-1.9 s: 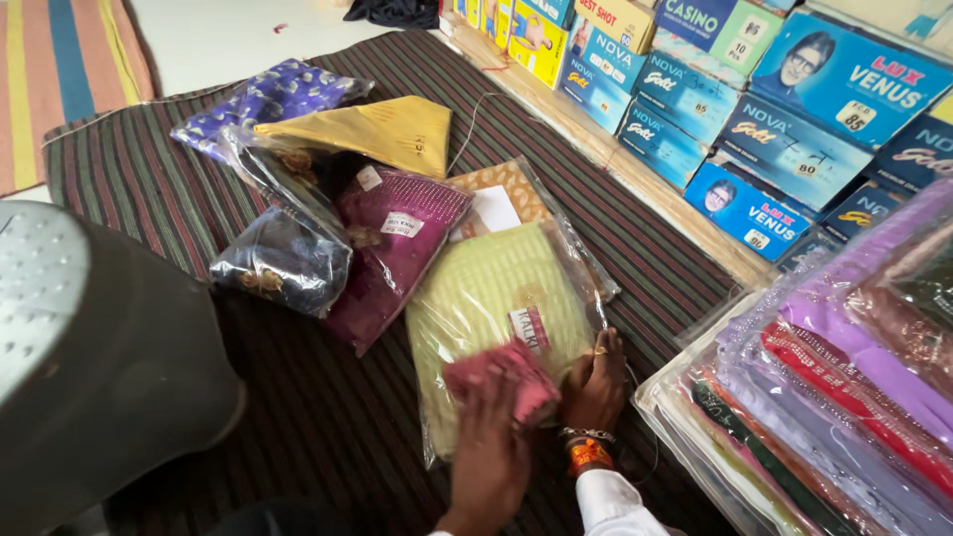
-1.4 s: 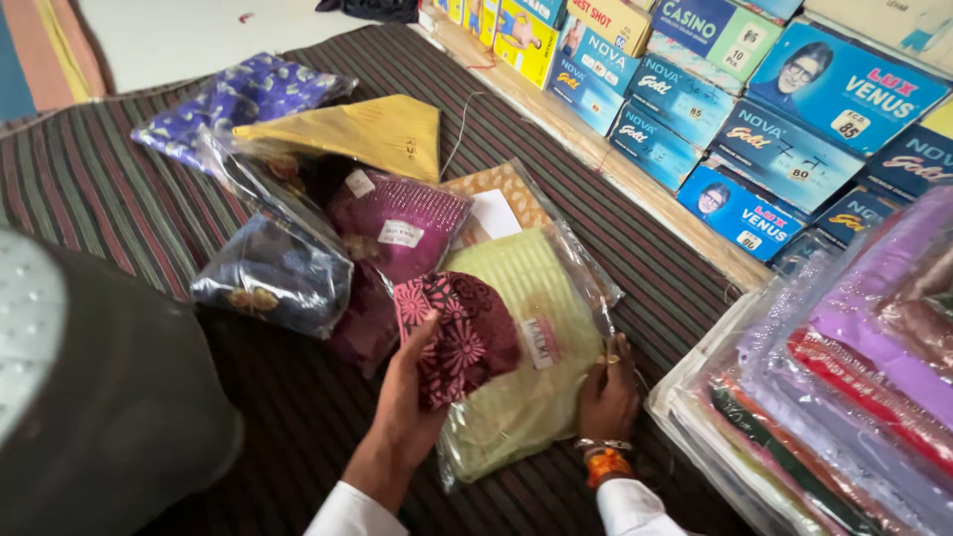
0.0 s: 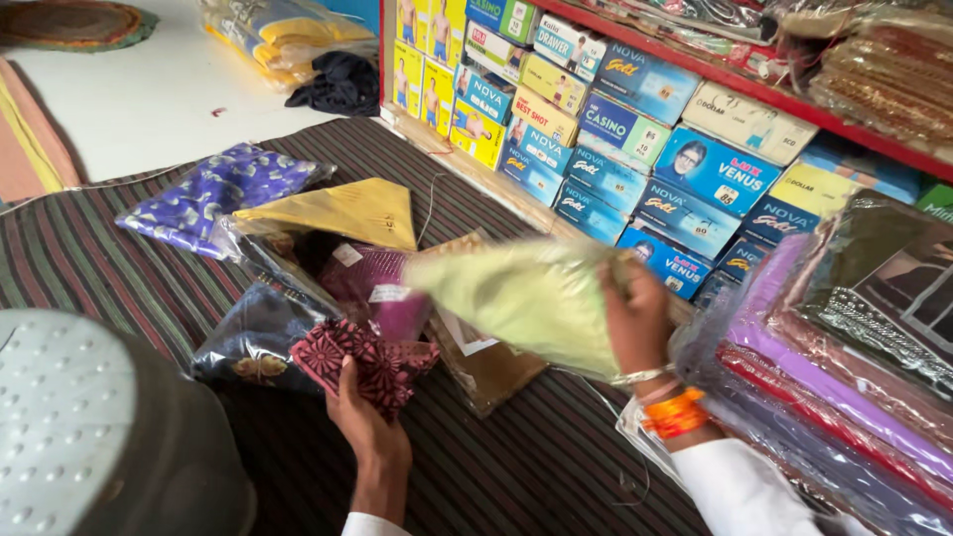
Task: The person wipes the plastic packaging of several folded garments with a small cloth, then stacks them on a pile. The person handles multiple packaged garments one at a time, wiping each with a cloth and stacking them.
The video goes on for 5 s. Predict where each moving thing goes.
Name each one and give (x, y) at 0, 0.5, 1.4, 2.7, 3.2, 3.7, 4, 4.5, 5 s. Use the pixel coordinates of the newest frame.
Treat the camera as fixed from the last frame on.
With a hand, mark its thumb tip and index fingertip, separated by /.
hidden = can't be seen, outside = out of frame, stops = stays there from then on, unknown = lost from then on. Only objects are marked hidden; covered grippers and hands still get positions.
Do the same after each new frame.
pink patterned wiping cloth: (365, 366) (342, 362) (515, 368) (529, 356) (489, 298) (507, 325) (467, 287) (480, 394) (457, 349)
light green garment in plastic packet: (529, 305) (490, 387) (498, 366) stops
left hand: (347, 361)/(343, 344) (350, 361)/(348, 350) (513, 384)/(499, 358) (553, 361)/(532, 323) (506, 300)/(502, 281) (549, 352)/(529, 316) (500, 305)/(490, 282) (512, 411)/(493, 378) (465, 355)/(443, 336)
right hand: (601, 269)/(599, 274) (580, 401)/(556, 403) (565, 391)/(584, 364) (560, 400)/(574, 362) (562, 391)/(572, 363) (559, 390)/(569, 365) (560, 389)/(570, 362) stops

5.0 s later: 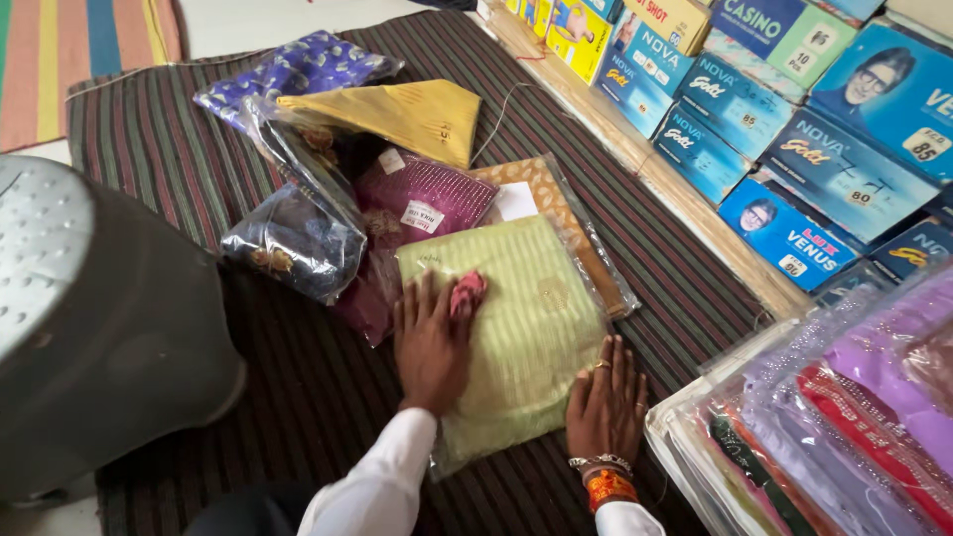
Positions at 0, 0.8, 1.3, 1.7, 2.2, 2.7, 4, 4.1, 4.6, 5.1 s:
pink patterned wiping cloth: (463, 295) (577, 315) (498, 382) (431, 319) (433, 339) (403, 325) hidden hidden (404, 349) (404, 349)
light green garment in plastic packet: (506, 335) (506, 335) (506, 335) (485, 338) (479, 351) (473, 345) outside outside hidden hidden
left hand: (468, 304)/(451, 277) (625, 348)/(622, 309) (500, 447)/(532, 420) (418, 330)/(423, 320) (396, 301)/(416, 299) (355, 297)/(371, 287) (501, 517)/(426, 315) outside/(550, 396) outside/(709, 395) unknown
right hand: (586, 372)/(612, 338) (588, 374)/(648, 348) (610, 382)/(635, 342) (607, 383)/(627, 344) (482, 488)/(498, 404) (523, 438)/(521, 407) (692, 430)/(690, 406) (717, 439)/(717, 424) unknown

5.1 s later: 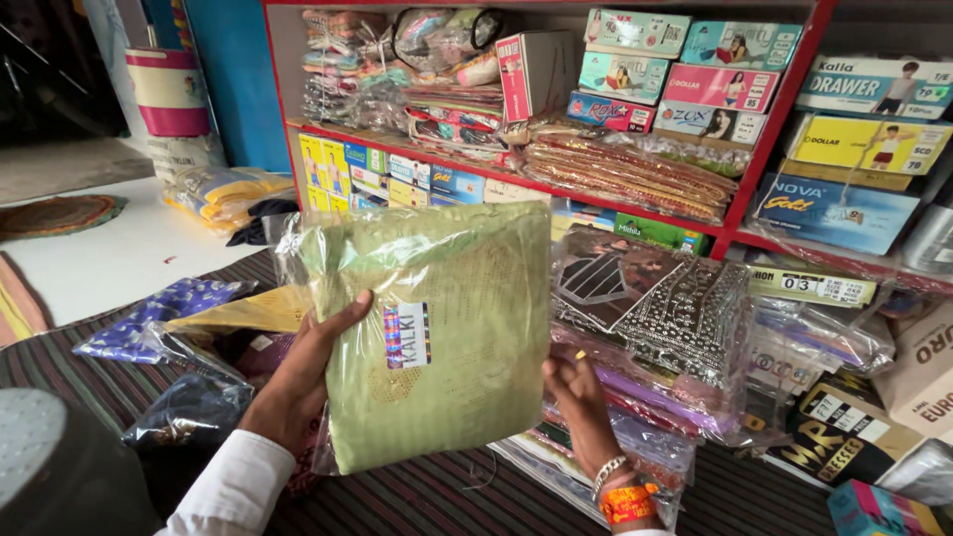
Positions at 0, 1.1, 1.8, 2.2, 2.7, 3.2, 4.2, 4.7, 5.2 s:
light green garment in plastic packet: (432, 331) (591, 288) (622, 306) (635, 314) (626, 334) (623, 321) (638, 299) stops
left hand: (365, 299)/(372, 288) (517, 246)/(536, 241) (511, 266)/(478, 258) (624, 243)/(604, 204) (645, 276)/(623, 244) (630, 277)/(612, 259) (382, 265)/(383, 260) (271, 337)/(279, 339) (272, 399)/(271, 396)
right hand: (543, 369)/(543, 349) (719, 281)/(721, 259) (722, 292)/(747, 275) (684, 261)/(715, 248) (669, 289)/(693, 274) (660, 286)/(694, 257) (407, 275)/(408, 295) (356, 341)/(335, 364) (329, 422)/(333, 420)

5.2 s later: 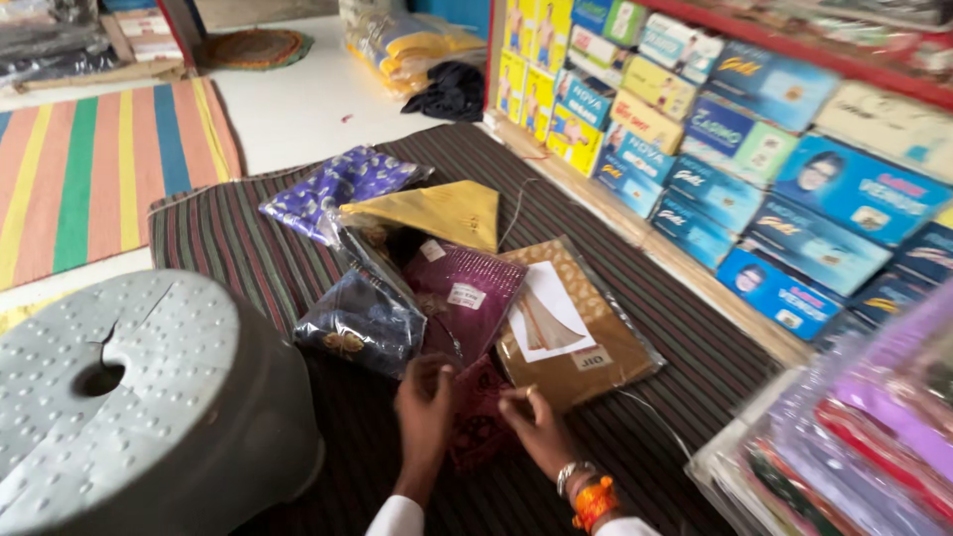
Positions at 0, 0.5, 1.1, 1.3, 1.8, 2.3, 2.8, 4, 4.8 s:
pink patterned wiping cloth: (475, 417) (475, 417) (475, 417) (475, 417) (475, 417) (475, 417) (461, 455) (525, 439) (567, 405)
navy embroidered garment in plastic packet: (365, 305) (362, 308) (361, 301) (356, 304) (487, 303) (558, 356) (561, 366) (529, 383) (523, 383)
left hand: (450, 369)/(448, 362) (443, 345)/(412, 328) (422, 332)/(377, 296) (400, 332)/(375, 291) (516, 365)/(536, 348) (477, 413)/(463, 393) (458, 413)/(453, 406) (528, 431)/(512, 380) (509, 359)/(493, 333)
right hand: (505, 406)/(507, 397) (497, 434)/(505, 406) (499, 430)/(512, 401) (497, 433)/(509, 399) (492, 428)/(502, 402) (497, 432)/(500, 413) (544, 444)/(536, 432) (622, 421)/(637, 396) (618, 389)/(623, 398)

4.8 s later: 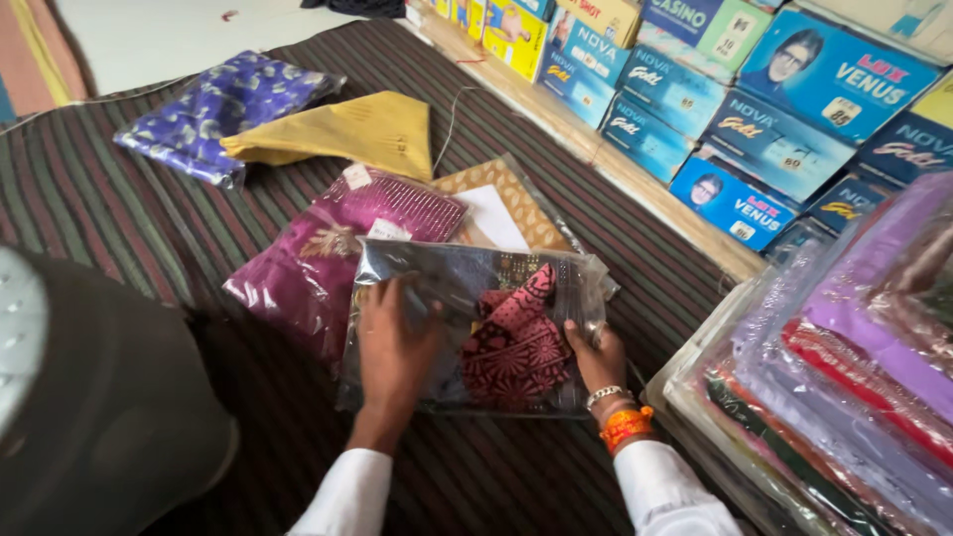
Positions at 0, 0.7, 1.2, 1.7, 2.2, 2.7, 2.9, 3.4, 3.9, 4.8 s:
pink patterned wiping cloth: (515, 345) (524, 319) (464, 278) (539, 288) (426, 241) (566, 295) (562, 290) (430, 330) (463, 311) (428, 226)
navy embroidered garment in plastic packet: (465, 328) (492, 291) (509, 300) stops
left hand: (439, 308)/(417, 278) (551, 344)/(543, 283) (514, 314)/(494, 270) (586, 310)/(575, 269) (440, 245)/(440, 217) (613, 290)/(602, 258) (583, 307)/(589, 265) (471, 317)/(454, 299) (480, 339)/(473, 302) (440, 227)/(441, 207)
right hand: (569, 324)/(574, 332) (577, 317)/(606, 286) (586, 316)/(593, 281) (581, 318)/(594, 280) (577, 311)/(586, 274) (575, 320)/(601, 284) (578, 318)/(597, 284) (585, 310)/(596, 274) stops

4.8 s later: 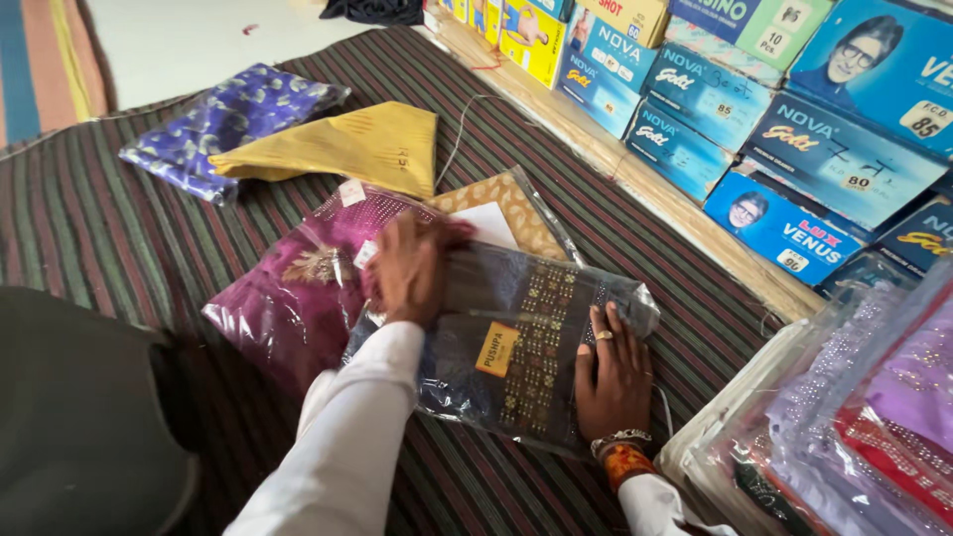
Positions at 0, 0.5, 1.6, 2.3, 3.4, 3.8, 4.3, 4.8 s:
pink patterned wiping cloth: (432, 238) (470, 335) (369, 365) (283, 314) (514, 313) (468, 248) (506, 389) (273, 297)
navy embroidered garment in plastic packet: (499, 339) (499, 363) (491, 349) (470, 368) (467, 351) (467, 351) (467, 351) (475, 384)
left hand: (435, 244)/(437, 223) (496, 361)/(471, 337) (383, 340)/(354, 302) (274, 278)/(247, 269) (490, 384)/(497, 327) (452, 271)/(461, 235) (483, 473)/(492, 416) (334, 364)/(304, 317)
right hand: (586, 346)/(598, 305) (579, 343)/(591, 303) (586, 337)/(606, 318) (627, 447)/(611, 373) (554, 361)/(587, 334) (556, 361)/(593, 327) (551, 347)/(588, 316) (524, 520)/(557, 428)

